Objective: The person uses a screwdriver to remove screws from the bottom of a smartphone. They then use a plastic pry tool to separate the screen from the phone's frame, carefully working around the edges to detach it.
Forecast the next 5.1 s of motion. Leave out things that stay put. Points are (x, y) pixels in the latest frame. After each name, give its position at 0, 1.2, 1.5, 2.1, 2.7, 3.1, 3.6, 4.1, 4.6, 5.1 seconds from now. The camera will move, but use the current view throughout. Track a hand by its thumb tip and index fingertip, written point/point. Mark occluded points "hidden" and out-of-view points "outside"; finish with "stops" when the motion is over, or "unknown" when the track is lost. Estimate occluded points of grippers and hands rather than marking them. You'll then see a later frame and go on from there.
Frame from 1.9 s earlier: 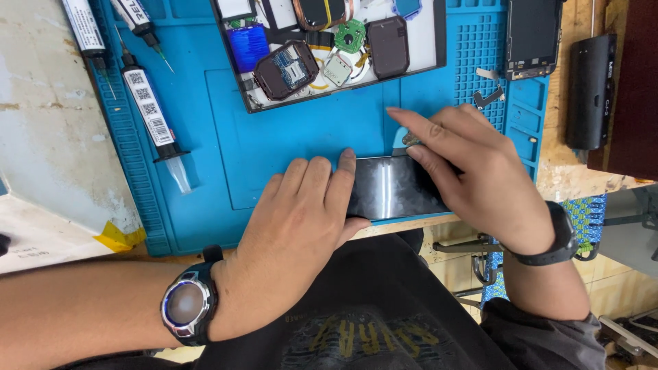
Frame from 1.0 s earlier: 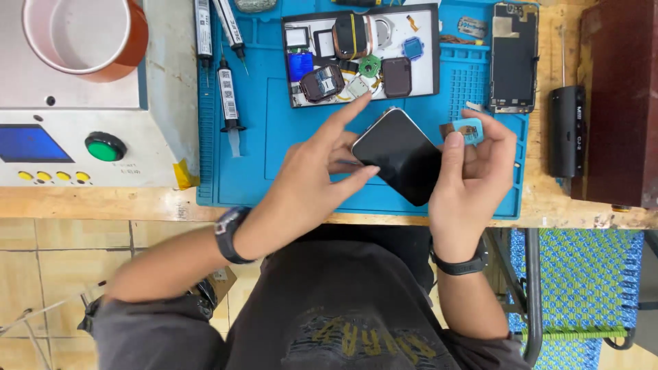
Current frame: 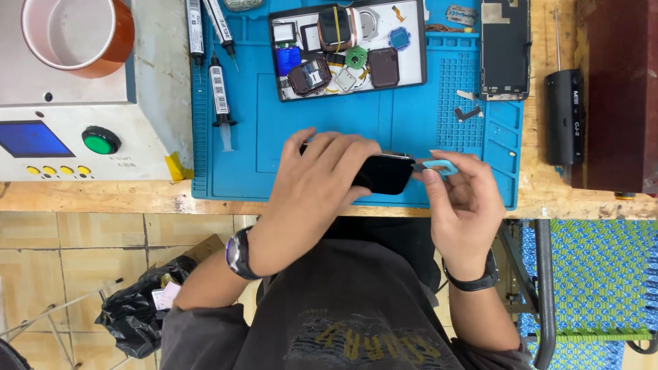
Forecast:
black smartphone with silver frame: (360, 171) (344, 166) (342, 166) (342, 169) (345, 170) (352, 183) (350, 186) stops
light blue pry tool with metal blade: (437, 166) (390, 192) (391, 198) (390, 184) (388, 170) (475, 69) (443, 14) stops
detached phone screen assembly: (505, 45) (505, 45) (505, 45) (505, 45) (505, 45) (505, 45) (505, 45) (507, 49) (507, 26) (397, 13)
left hand: (366, 192)/(372, 153) (366, 185)/(362, 170) (364, 183)/(362, 172) (357, 181)/(363, 177) (383, 189)/(370, 179) (385, 197)/(372, 190) (377, 204)/(369, 195) (382, 201)/(369, 196) stops
right hand: (428, 171)/(439, 155) (393, 188)/(387, 174) (394, 196)/(396, 176) (395, 175)/(386, 159) (393, 173)/(385, 145) (473, 85)/(496, 43) outside (500, 16)/outside (474, 36)/outside (365, 22)/outside

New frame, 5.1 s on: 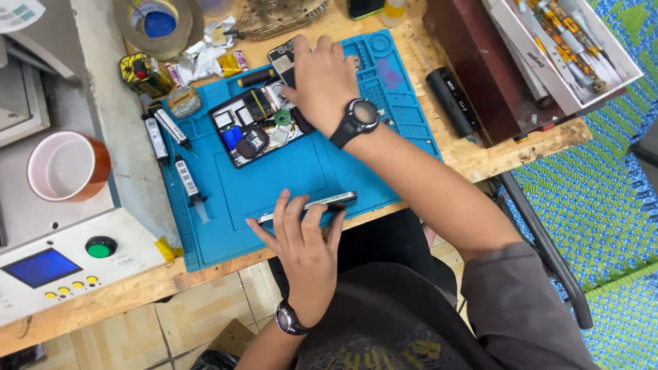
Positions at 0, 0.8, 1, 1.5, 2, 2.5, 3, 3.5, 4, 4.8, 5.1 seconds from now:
black smartphone with silver frame: (307, 209) (309, 206) (309, 206) (311, 206) (312, 203) (314, 203) (313, 202) (313, 202) (313, 195) (335, 191) (334, 189)
detached phone screen assembly: (291, 77) (320, 98) stops
thin translucent plastic pick: (390, 74) (393, 72) (392, 72) (394, 74) (376, 180) (341, 182) (336, 184) (339, 185) (357, 182) (368, 181) (357, 189)
left hand: (341, 210)/(325, 210) (343, 209)/(326, 208) (343, 210)/(327, 208) (345, 209)/(328, 207) (362, 200)/(333, 203) (360, 192)/(336, 201) (356, 190)/(336, 200) (359, 191)/(335, 202) (358, 192)/(334, 194) (352, 204)/(332, 178) (364, 198)/(315, 189)
right hand: (284, 89)/(304, 49) (396, 80)/(403, 66) (402, 75)/(405, 76) (399, 77)/(408, 78) (384, 173)/(397, 168) (358, 186)/(352, 183) (349, 188)/(343, 186) (354, 183)/(348, 183) (361, 185)/(364, 180) (372, 186)/(373, 183) (366, 197)/(363, 189)

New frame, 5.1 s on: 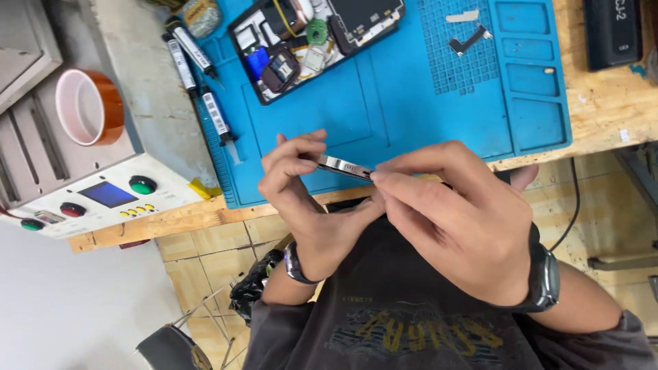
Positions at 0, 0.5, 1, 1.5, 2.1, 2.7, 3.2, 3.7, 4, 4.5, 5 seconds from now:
black smartphone with silver frame: (341, 170) (328, 176) (316, 178) (319, 174) (330, 168) (323, 170) (276, 165) (272, 166) (277, 174) (281, 191) (316, 180)
thin translucent plastic pick: (370, 176) (350, 182) (344, 185) (337, 180) (359, 176) (359, 178) (320, 174) outside outside outside outside
left hand: (386, 183)/(311, 172) (375, 189)/(306, 184) (361, 189)/(291, 187) (360, 182)/(292, 186) (373, 178)/(297, 179) (359, 171)/(279, 179) (318, 175)/(237, 171) (319, 173)/(233, 170) (315, 185)/(238, 170) (308, 213)/(253, 166) (343, 205)/(278, 148)
right hand: (385, 186)/(379, 178) (365, 187)/(349, 184) (349, 191)/(341, 189) (350, 183)/(331, 182) (365, 181)/(355, 180) (360, 192)/(357, 186) (320, 180)/(322, 176) outside outside (309, 226)/(259, 161) (346, 212)/(303, 146)

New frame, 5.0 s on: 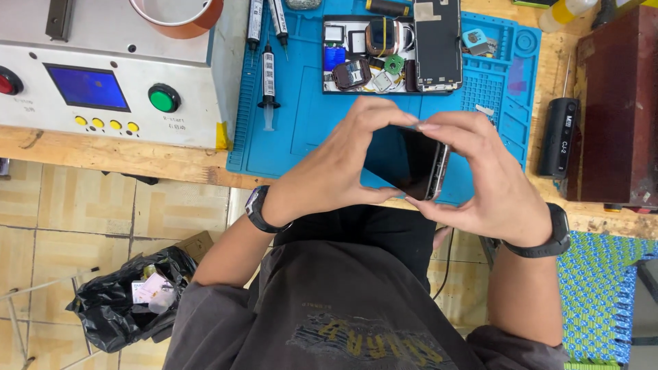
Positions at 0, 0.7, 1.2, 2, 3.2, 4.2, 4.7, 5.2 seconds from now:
black smartphone with silver frame: (409, 162) (414, 167) (392, 167) (388, 167) (391, 168) (383, 183) stops
light blue pry tool with metal blade: (475, 40) (475, 40) (475, 40) (475, 40) (475, 40) (534, 37) (418, 148) (405, 144)
left hand: (409, 194)/(409, 122) (384, 167)/(390, 108) (368, 159)/(381, 114) (364, 168)/(371, 120) (370, 161)/(376, 116) (358, 162)/(383, 126) (361, 170)/(392, 141) (358, 167)/(391, 141)
right hand: (409, 200)/(426, 130) (413, 216)/(464, 200) (377, 214)/(419, 180) (380, 217)/(393, 184) (417, 204)/(437, 155) (526, 47)/(534, 41) (427, 149)/(422, 146) (419, 143)/(412, 144)

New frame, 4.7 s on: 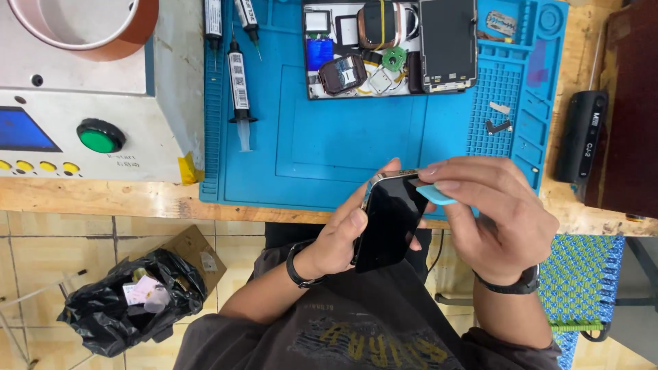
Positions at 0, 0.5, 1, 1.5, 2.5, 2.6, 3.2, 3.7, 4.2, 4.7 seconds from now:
black smartphone with silver frame: (391, 220) (385, 218) (385, 216) (386, 214) (388, 217) (389, 218) (392, 215) (394, 205) (409, 181) (416, 186)
light blue pry tool with metal blade: (434, 192) (417, 184) (409, 180) (406, 158) (417, 156) (423, 151) (428, 172) (505, 20) (514, 20) (514, 20)
left hand: (362, 214)/(395, 163) (358, 208)/(393, 161) (357, 201)/(393, 157) (358, 197)/(396, 152) (360, 197)/(401, 153) (362, 197)/(403, 155) (367, 196)/(399, 148) (366, 198)/(388, 136) (390, 209)/(392, 151) (396, 219)/(398, 164)
right hand: (444, 193)/(438, 187) (433, 181)/(424, 182) (428, 174)/(421, 178) (413, 157)/(413, 134) (419, 159)/(423, 128) (422, 159)/(419, 115) (444, 162)/(432, 150) (493, 21)/outside (391, 239)/(437, 162) (395, 242)/(445, 170)

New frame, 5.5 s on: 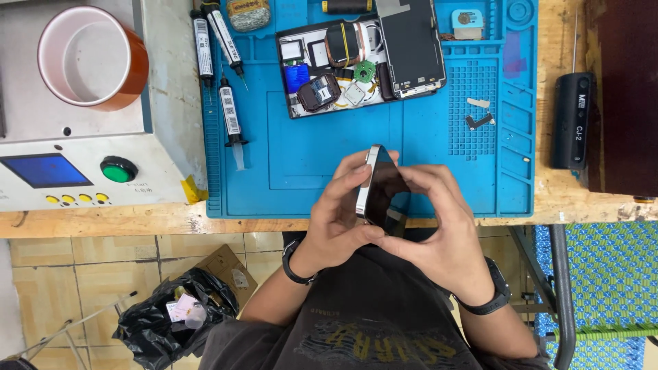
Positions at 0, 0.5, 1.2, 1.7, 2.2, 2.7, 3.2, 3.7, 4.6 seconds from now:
black smartphone with silver frame: (380, 189) (376, 192) (377, 192) (377, 192) (379, 194) (382, 199) (380, 199) (383, 208) (372, 227)
left hand: (377, 232)/(370, 174) (374, 231)/(362, 174) (372, 231)/(363, 175) (374, 233)/(362, 175) (374, 234)/(364, 178) (378, 239)/(371, 189) (376, 240)/(369, 189) (380, 247)/(373, 197) (354, 277)/(334, 199)
right hand: (373, 232)/(396, 172) (376, 234)/(397, 174) (377, 234)/(400, 174) (377, 235)/(400, 175) (380, 235)/(400, 175) (382, 235)/(402, 175) (382, 235)/(401, 176) (378, 243)/(405, 180) (373, 252)/(391, 209)

